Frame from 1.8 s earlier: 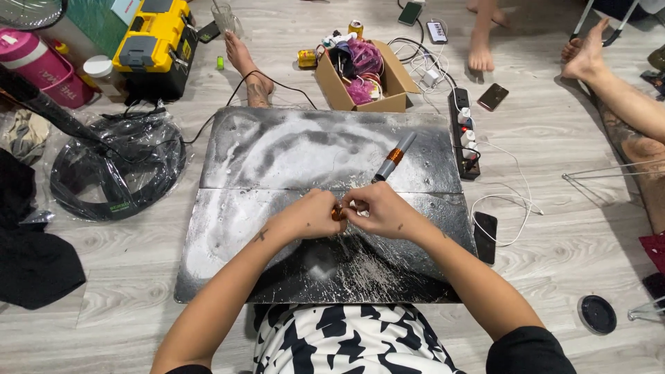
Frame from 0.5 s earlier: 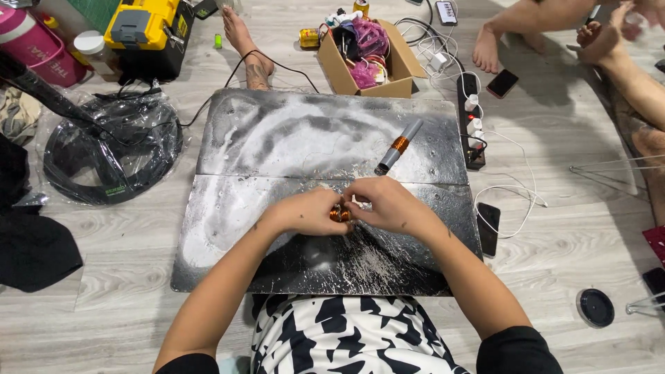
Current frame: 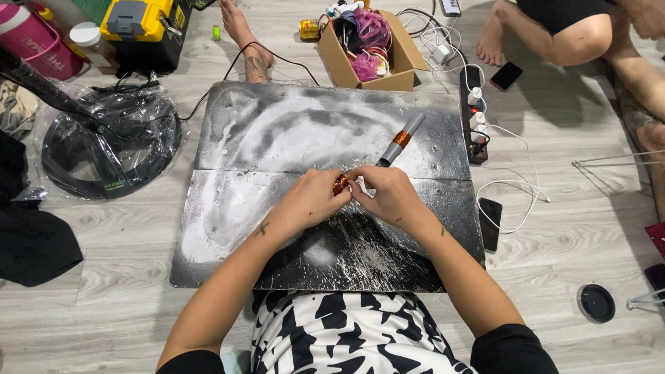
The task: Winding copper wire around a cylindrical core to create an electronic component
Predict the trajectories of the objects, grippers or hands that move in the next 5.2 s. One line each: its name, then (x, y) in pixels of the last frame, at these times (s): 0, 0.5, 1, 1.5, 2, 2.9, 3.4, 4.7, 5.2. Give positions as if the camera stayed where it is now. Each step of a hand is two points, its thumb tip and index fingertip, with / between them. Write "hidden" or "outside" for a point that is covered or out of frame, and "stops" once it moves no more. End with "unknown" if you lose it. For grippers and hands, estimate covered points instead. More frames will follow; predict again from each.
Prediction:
small core wound with copper wire: (340, 185) (340, 167) (347, 172) (345, 166) (346, 167) (337, 167) (332, 163) (337, 207) (328, 182)
left hand: (349, 185)/(338, 184) (342, 172)/(334, 173) (338, 177)/(335, 174) (340, 172)/(332, 172) (335, 179)/(333, 175) (333, 175)/(330, 171) (338, 168)/(330, 171) (339, 221)/(328, 222) (333, 195)/(325, 190)
right hand: (351, 184)/(351, 180) (357, 181)/(355, 181) (352, 180)/(354, 169) (347, 175)/(349, 168) (349, 172)/(346, 164) (346, 174)/(344, 164) (348, 172)/(354, 161) (349, 181)/(348, 181) (345, 197)/(343, 196)

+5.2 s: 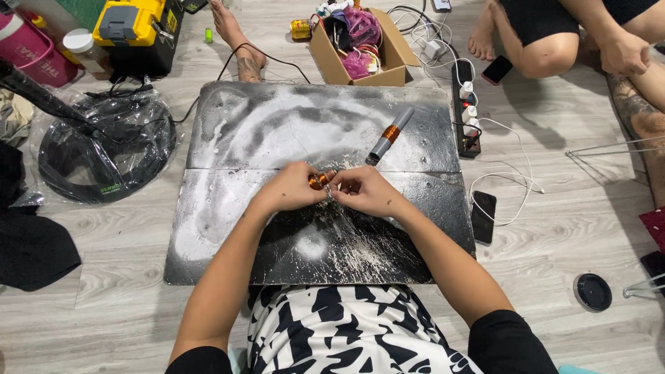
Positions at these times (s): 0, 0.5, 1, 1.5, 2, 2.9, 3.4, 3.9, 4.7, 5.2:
small core wound with copper wire: (318, 181) (323, 195) (322, 192) (316, 197) (315, 193) (318, 206) (313, 185) (316, 204) (305, 178) (301, 171)
left hand: (324, 194)/(316, 190) (325, 210)/(323, 204) (333, 203)/(324, 200) (320, 212)/(319, 205) (321, 204)/(308, 208) (316, 221)/(316, 221) (322, 197)/(311, 200) (314, 221)/(314, 217) (308, 192)/(307, 196) (309, 176)/(304, 187)
right hand: (335, 195)/(333, 195) (337, 188)/(330, 183) (335, 195)/(333, 194) (331, 193)/(330, 190) (328, 196)/(324, 195) (330, 193)/(326, 190) (329, 198)/(326, 198) (329, 195)/(326, 192) (325, 194)/(321, 190) (324, 190)/(319, 186)

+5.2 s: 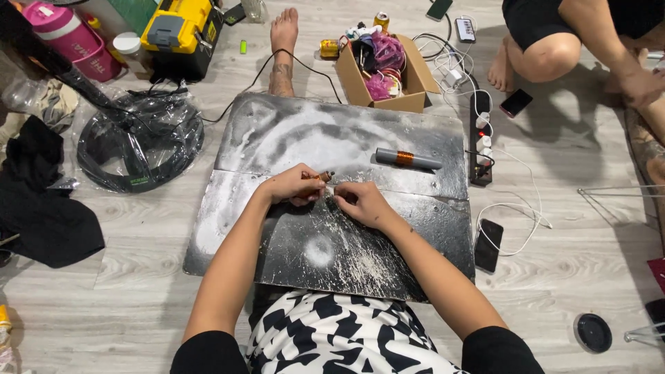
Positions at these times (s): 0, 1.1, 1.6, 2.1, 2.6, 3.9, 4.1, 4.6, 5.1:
small core wound with copper wire: (318, 179) (318, 186) (321, 189) (322, 205) (325, 193) (314, 179) (314, 175) (321, 187) (321, 193)
left hand: (324, 184)/(319, 195) (325, 197)/(315, 203) (323, 199)/(311, 206) (326, 218)/(314, 222) (333, 203)/(322, 208) (323, 194)/(321, 193) (321, 186)/(313, 195) (321, 200)/(311, 206) (324, 206)/(320, 210)
right hand: (337, 198)/(333, 195) (339, 199)/(334, 197) (336, 199)/(336, 200) (338, 194)/(334, 190) (335, 194)/(333, 194) (326, 189)/(323, 186) (327, 187)/(323, 183) (334, 190)/(327, 182) (330, 185)/(329, 183)

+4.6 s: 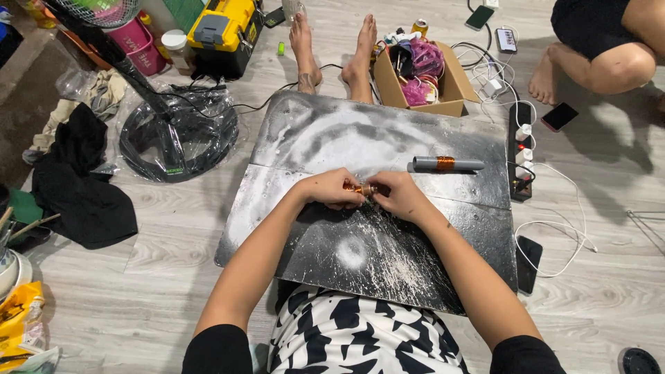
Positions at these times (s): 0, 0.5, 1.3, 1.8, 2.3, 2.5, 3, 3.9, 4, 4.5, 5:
small core wound with copper wire: (359, 190) (359, 196) (357, 180) (361, 200) (358, 181) (359, 179) (357, 180) (361, 179) (363, 174) (359, 182) (362, 203)
left hand: (359, 203)/(349, 208) (361, 209)/(356, 213) (364, 190)/(358, 200) (362, 213)/(354, 220) (362, 193)/(357, 200) (367, 187)/(356, 198) (362, 190)/(354, 199) (368, 192)/(360, 198) (369, 185)/(363, 194) (365, 192)/(354, 201) (363, 219)/(353, 221)

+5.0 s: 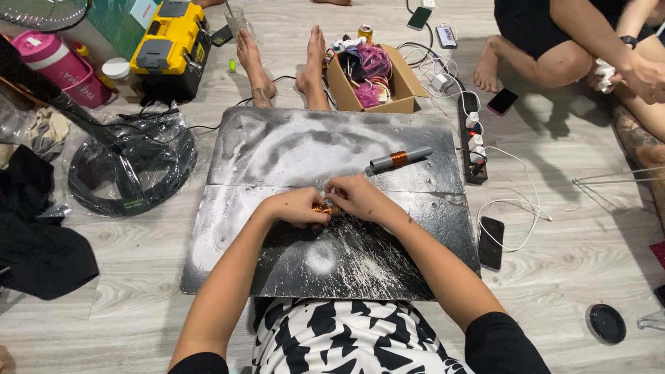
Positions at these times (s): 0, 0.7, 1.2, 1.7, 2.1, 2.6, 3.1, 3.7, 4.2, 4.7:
small core wound with copper wire: (321, 208) (326, 193) (323, 196) (306, 203) (304, 194) (302, 188) (302, 189) (297, 190) (312, 195) (316, 181)
black pedestal fan with green blades: (79, 118) (79, 118) (79, 118) (79, 118) (21, 94) (11, 64) (7, 49) (64, 89) stops
left hand: (325, 223)/(315, 226) (323, 209)/(321, 174) (319, 213)/(314, 169) outside outside outside outside (146, 167)/(141, 172) (312, 205)/(305, 188) (313, 189)/(307, 172)
right hand: (331, 196)/(330, 195) (329, 196)/(323, 181) (329, 196)/(327, 190) (326, 200)/(318, 183) (322, 192)/(314, 174) (320, 186)/(314, 170) (320, 186)/(316, 171) (316, 187)/(310, 176) (319, 197)/(312, 186) (321, 184)/(316, 170)

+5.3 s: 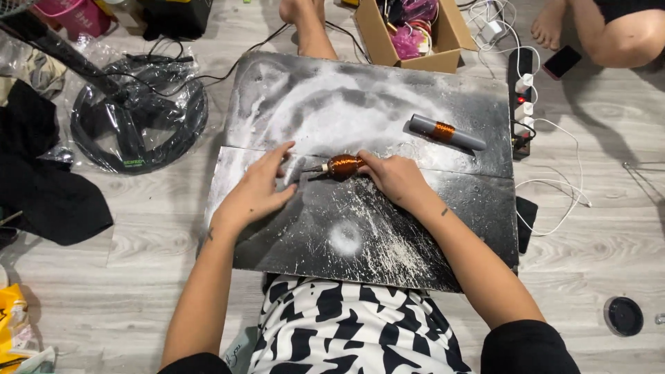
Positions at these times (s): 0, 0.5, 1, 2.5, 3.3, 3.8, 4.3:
small core wound with copper wire: (343, 166) (345, 167) (346, 165) (347, 164) (349, 163) (357, 157) (358, 156)
left hand: (291, 190)/(292, 143) (281, 184)/(274, 155) (317, 183)/(304, 151) (334, 180)/(336, 157) (346, 179)/(350, 141) (353, 167)/(350, 141) (368, 179)/(358, 145)
right hand: (363, 167)/(360, 153) (365, 165)/(362, 154) (366, 166)/(363, 152) (366, 163)/(362, 151) (366, 164)/(364, 152) (369, 159)/(368, 144) (371, 156)/(372, 143)

